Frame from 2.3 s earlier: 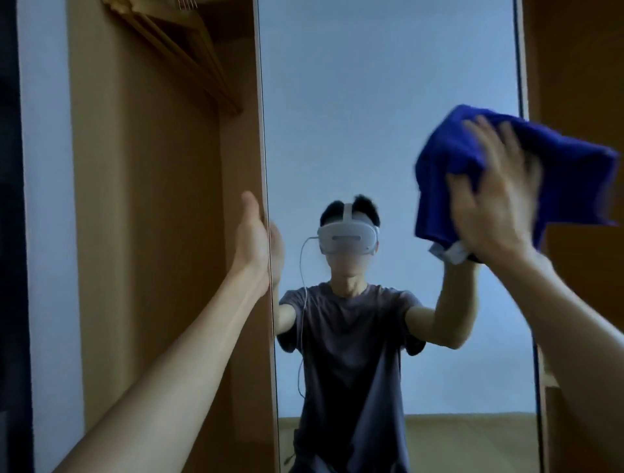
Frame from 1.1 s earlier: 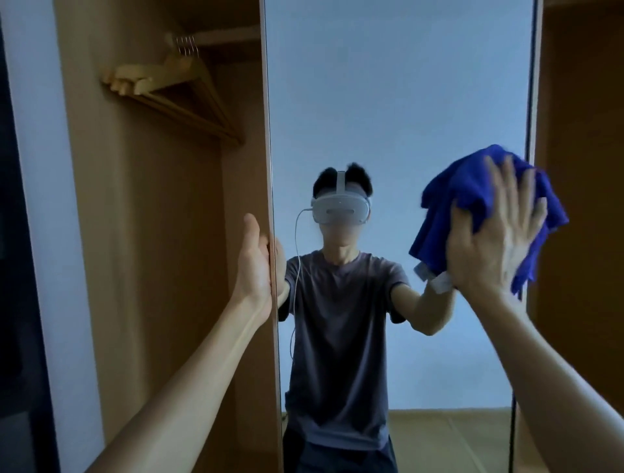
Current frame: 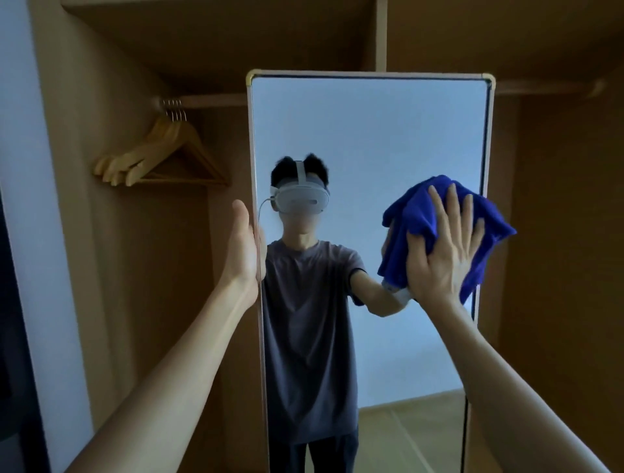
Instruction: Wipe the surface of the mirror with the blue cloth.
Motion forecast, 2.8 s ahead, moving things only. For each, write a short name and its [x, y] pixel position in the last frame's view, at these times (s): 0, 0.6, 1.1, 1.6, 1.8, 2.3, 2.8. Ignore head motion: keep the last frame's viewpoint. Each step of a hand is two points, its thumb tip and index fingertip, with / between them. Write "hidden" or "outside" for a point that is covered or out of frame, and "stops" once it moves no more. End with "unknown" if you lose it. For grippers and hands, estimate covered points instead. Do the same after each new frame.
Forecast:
blue cloth: [441, 237] [355, 177] [443, 136] [310, 107] [400, 103] [463, 158] [463, 288]
framed full-length mirror: [369, 288] [370, 284] [370, 266] [370, 255] [369, 255] [361, 259] [360, 273]
left hand: [238, 202]/[257, 215] [236, 199]/[264, 215] [243, 162]/[258, 172] [245, 158]/[262, 184] [244, 159]/[261, 185] [244, 163]/[261, 171] [245, 161]/[265, 177]
right hand: [416, 229]/[432, 190] [329, 192]/[313, 145] [391, 118]/[410, 72] [270, 128]/[257, 77] [359, 93]/[361, 55] [471, 120]/[500, 88] [470, 259]/[475, 246]

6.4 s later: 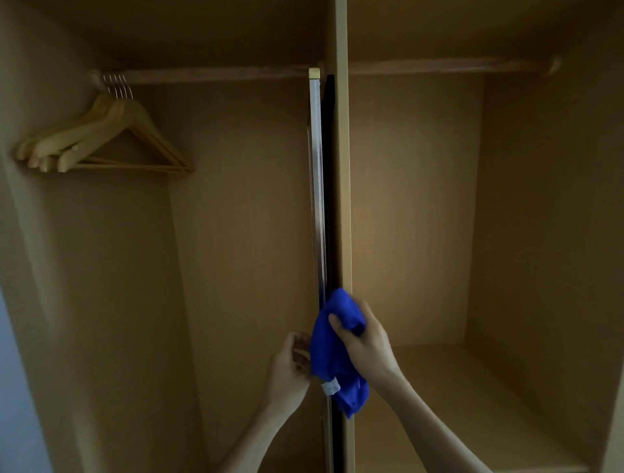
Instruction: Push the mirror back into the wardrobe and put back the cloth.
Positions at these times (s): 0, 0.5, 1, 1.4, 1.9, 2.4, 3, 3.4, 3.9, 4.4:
blue cloth: hidden [386, 434] [376, 457] [354, 456] outside outside [388, 456] outside [522, 433] [502, 445]

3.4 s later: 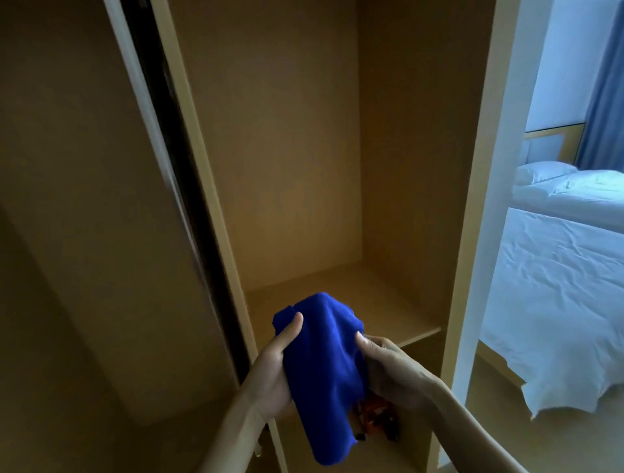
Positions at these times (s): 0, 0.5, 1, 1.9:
blue cloth: [324, 371] [386, 317] [378, 330] [347, 321]
left hand: [307, 315]/[330, 323] [361, 290]/[363, 308] [360, 300]/[346, 331] [327, 310]/[322, 307]
right hand: [350, 327]/[330, 339] [403, 293]/[399, 275] [388, 315]/[386, 313] [354, 296]/[353, 293]

